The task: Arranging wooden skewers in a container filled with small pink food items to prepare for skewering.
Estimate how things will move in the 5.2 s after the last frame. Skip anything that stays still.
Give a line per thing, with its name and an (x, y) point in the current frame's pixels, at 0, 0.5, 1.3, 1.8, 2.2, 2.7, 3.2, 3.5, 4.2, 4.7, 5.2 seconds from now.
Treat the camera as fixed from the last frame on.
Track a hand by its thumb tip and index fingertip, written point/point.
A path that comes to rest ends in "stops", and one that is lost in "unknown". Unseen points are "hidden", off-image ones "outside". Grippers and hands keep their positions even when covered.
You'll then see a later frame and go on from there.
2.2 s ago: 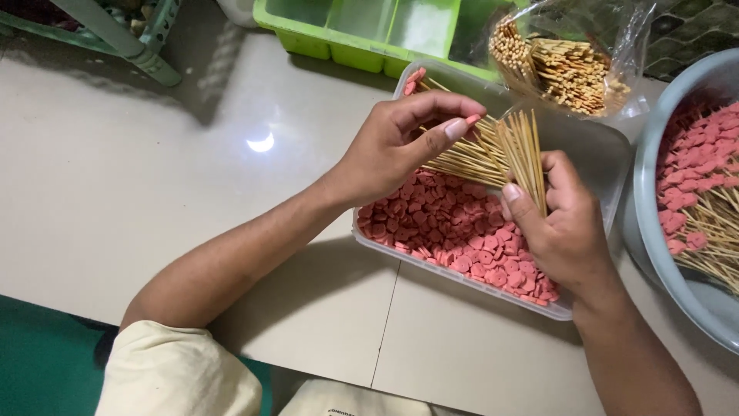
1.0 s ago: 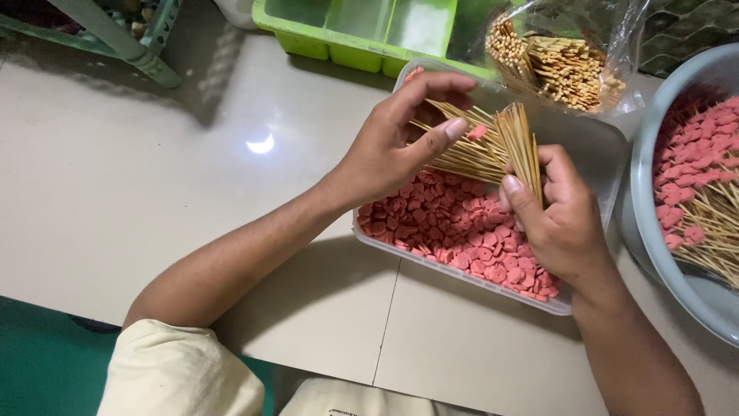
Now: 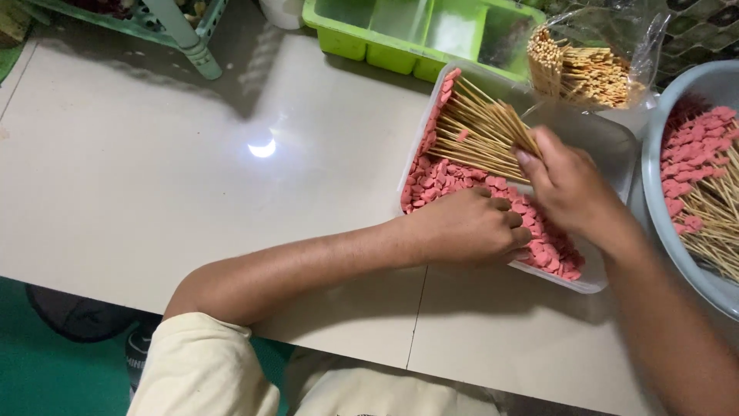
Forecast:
bundle of wooden skewers: (521, 136) (494, 116) (482, 127) (463, 155) (487, 129) (487, 124) (486, 121) (507, 124) (515, 176) (506, 184) (503, 186)
left hand: (524, 247)/(505, 238) (523, 248)/(515, 237) (519, 248)/(509, 235) (520, 247)/(510, 234) (521, 248)/(510, 234) (518, 249)/(510, 236) (518, 250)/(508, 236) (521, 246)/(501, 231) (471, 207)/(472, 216) (477, 214)/(487, 220) (466, 218)/(470, 224)
right hand: (521, 157)/(534, 164) (492, 135)/(489, 126) (494, 150)/(482, 139) (472, 172)/(461, 157) (480, 150)/(478, 135) (481, 137)/(481, 126) (482, 141)/(482, 126) (500, 142)/(509, 142) (517, 197)/(533, 197) (521, 207)/(518, 190) (518, 209)/(529, 202)

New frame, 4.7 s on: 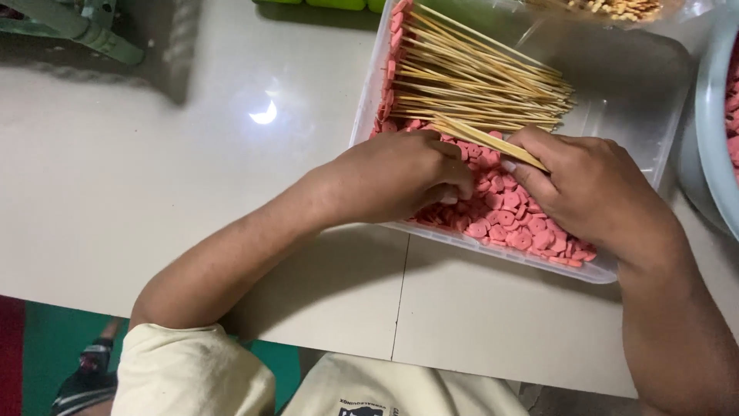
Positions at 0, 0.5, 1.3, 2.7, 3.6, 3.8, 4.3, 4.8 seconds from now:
bundle of wooden skewers: (497, 143) (493, 145) (502, 135) (539, 109) (576, 108) (579, 107) (575, 107) (570, 108)
small pink food slice: hidden hidden hidden hidden (473, 54) (474, 55) (478, 62) (480, 75)
left hand: (451, 193)/(463, 200) (441, 196)/(448, 202) (441, 201)/(449, 202) (464, 204)/(471, 187) (460, 68)/(484, 48) (460, 68)/(485, 49) (468, 76)/(491, 45) (477, 89)/(496, 60)
right hand: (516, 172)/(513, 150) (515, 174)/(529, 164) (513, 163)/(512, 141) (538, 137)/(535, 117) (550, 136)/(572, 125) (552, 134)/(567, 124) (551, 135)/(561, 122) (548, 136)/(560, 119)

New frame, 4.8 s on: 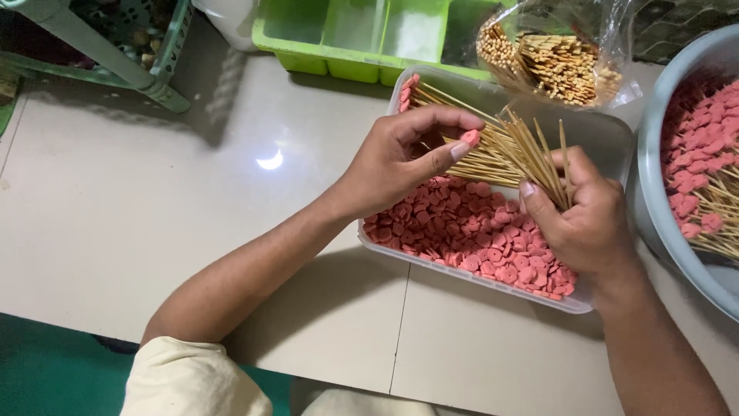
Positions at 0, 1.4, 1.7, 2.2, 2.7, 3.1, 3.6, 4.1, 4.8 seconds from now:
bundle of wooden skewers: (540, 166) (517, 146) (491, 115) (475, 102) (474, 105) (472, 103) (475, 97) (489, 158) (483, 192)
small pink food slice: (470, 138) (447, 144) (415, 118) hidden hidden hidden hidden hidden hidden
left hand: (468, 147)/(482, 128) (474, 248)/(457, 242) (473, 248)/(455, 239) (480, 252)/(460, 240) (471, 238)/(474, 189) (466, 237)/(468, 186) (465, 234)/(468, 183) (465, 229)/(480, 209) (453, 232)/(458, 238)
right hand: (525, 187)/(534, 175) (514, 176)/(522, 192) (498, 144)/(521, 149) (480, 127)/(503, 137) (476, 126)/(479, 129) (478, 127)/(481, 127) (484, 120)/(486, 125) (489, 182)/(511, 189) (498, 220)/(506, 213)

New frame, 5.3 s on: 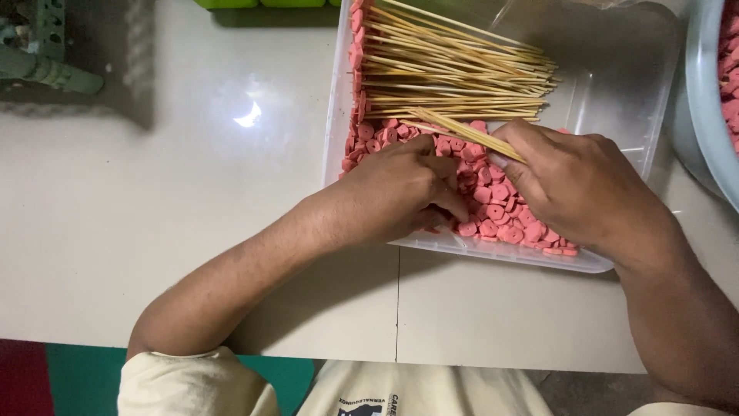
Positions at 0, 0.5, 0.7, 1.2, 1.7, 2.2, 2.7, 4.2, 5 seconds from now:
bundle of wooden skewers: (476, 136) (478, 134) (495, 120) (540, 91) (551, 95) (558, 99) (556, 103) (562, 97) (530, 85)
small pink food slice: hidden hidden hidden (440, 81) (427, 64) (429, 65) (430, 68) (440, 83) (436, 82)
left hand: (448, 225)/(467, 223) (452, 217)/(454, 219) (463, 202)/(451, 208) (439, 94)/(449, 62) (427, 84)/(429, 64) (430, 82)/(433, 64) (429, 83)/(433, 64) (422, 87)/(441, 70) (478, 229)/(488, 222)
right hand: (511, 166)/(502, 144) (506, 165)/(503, 146) (508, 148)/(522, 148) (536, 128)/(521, 112) (534, 133)/(544, 123) (534, 135)/(542, 123) (532, 136)/(553, 134) (539, 127)/(542, 131) (525, 123)/(542, 138)

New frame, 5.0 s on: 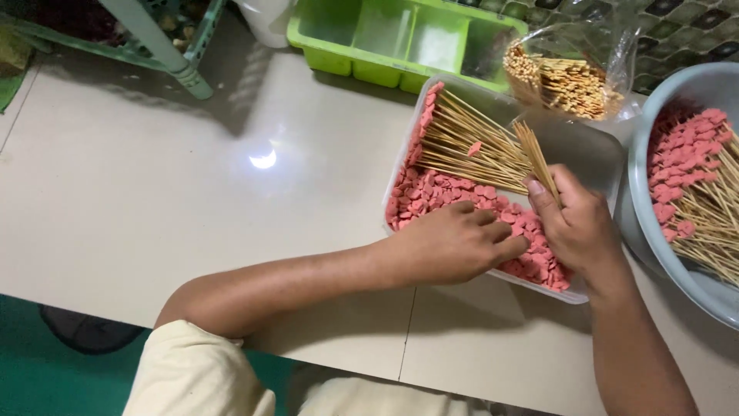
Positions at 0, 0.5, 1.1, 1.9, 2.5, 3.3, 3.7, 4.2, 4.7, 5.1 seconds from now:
bundle of wooden skewers: (537, 162) (499, 100) (486, 101) (489, 99) (493, 195) (485, 217) (484, 217) (485, 217) (490, 214) (492, 213)
left hand: (496, 251)/(506, 245) (494, 246)/(505, 240) (490, 247)/(504, 241) (496, 253)/(499, 243) (477, 215)/(484, 210) (462, 239)/(474, 241) (463, 245)/(473, 249) (455, 243)/(464, 246) (458, 249)/(471, 253) (459, 249)/(468, 250)
right hand: (533, 184)/(542, 198) (501, 127)/(509, 139) (488, 123)/(492, 126) (509, 132)/(502, 119) (508, 225)/(509, 213) (530, 243)/(509, 225) (535, 244)/(513, 221) (532, 245)/(510, 221) (533, 242)/(508, 212) (537, 241)/(511, 215)

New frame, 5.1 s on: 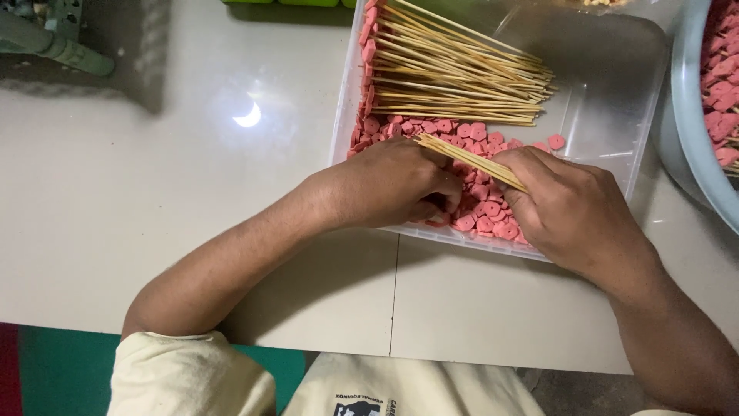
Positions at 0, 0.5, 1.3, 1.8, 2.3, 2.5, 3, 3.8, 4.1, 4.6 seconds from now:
bundle of wooden skewers: (476, 162) (518, 132) (556, 126) (561, 125) (561, 125) (557, 126) (552, 123) (573, 85) (506, 52) outside
small pink food slice: hidden hidden (457, 69) (465, 85) (471, 82) (469, 88) (468, 90) (484, 52) (400, 54) hidden
left hand: (437, 214)/(448, 214) (444, 209)/(451, 207) (453, 81)/(464, 52) (464, 99)/(465, 74) (447, 75)/(463, 56) (454, 85)/(467, 72) (460, 90)/(472, 78) (464, 151)/(488, 130) (482, 213)/(500, 199) (489, 216)/(492, 202)
right hand: (535, 193)/(500, 162) (526, 164)/(532, 135) (543, 156)/(551, 138) (544, 155)/(553, 131) (546, 155)/(552, 129) (542, 156)/(550, 130) (540, 158)/(551, 135) (565, 135)/(553, 129) (513, 94)/(510, 95) (470, 32)/(480, 28)

